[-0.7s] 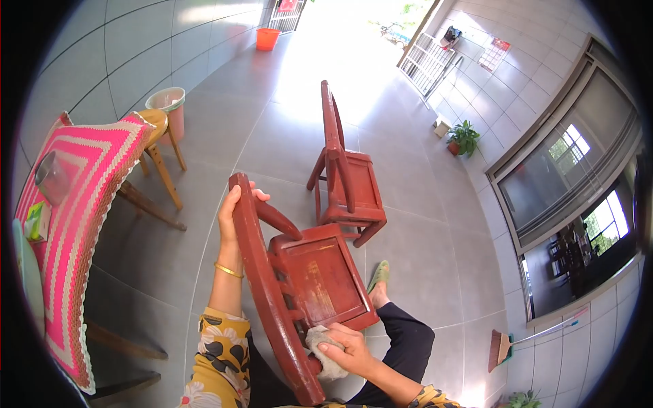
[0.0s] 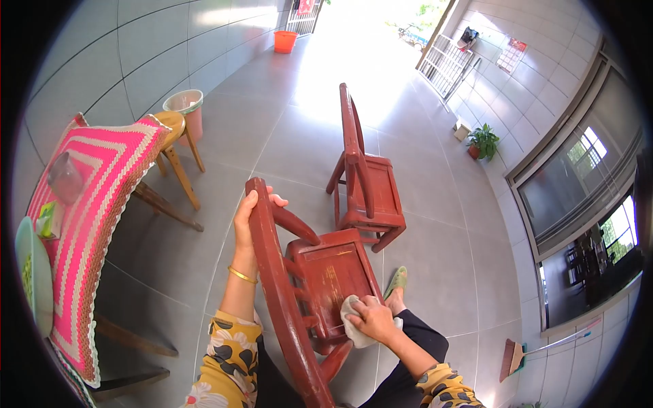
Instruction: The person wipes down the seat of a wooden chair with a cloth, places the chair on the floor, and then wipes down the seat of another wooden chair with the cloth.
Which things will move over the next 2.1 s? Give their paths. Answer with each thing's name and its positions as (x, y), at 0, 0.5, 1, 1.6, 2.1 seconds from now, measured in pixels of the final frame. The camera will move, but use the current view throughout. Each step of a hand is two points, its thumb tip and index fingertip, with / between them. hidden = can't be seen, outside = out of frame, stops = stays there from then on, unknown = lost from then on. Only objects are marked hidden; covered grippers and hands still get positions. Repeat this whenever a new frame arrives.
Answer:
off-white cloth: (359, 322) (356, 318) (344, 294) (343, 298) (349, 315)
right hand: (350, 321)/(353, 312) (339, 310)/(334, 302) (326, 263)/(325, 257) (317, 278)/(319, 270) (335, 314)/(333, 305)

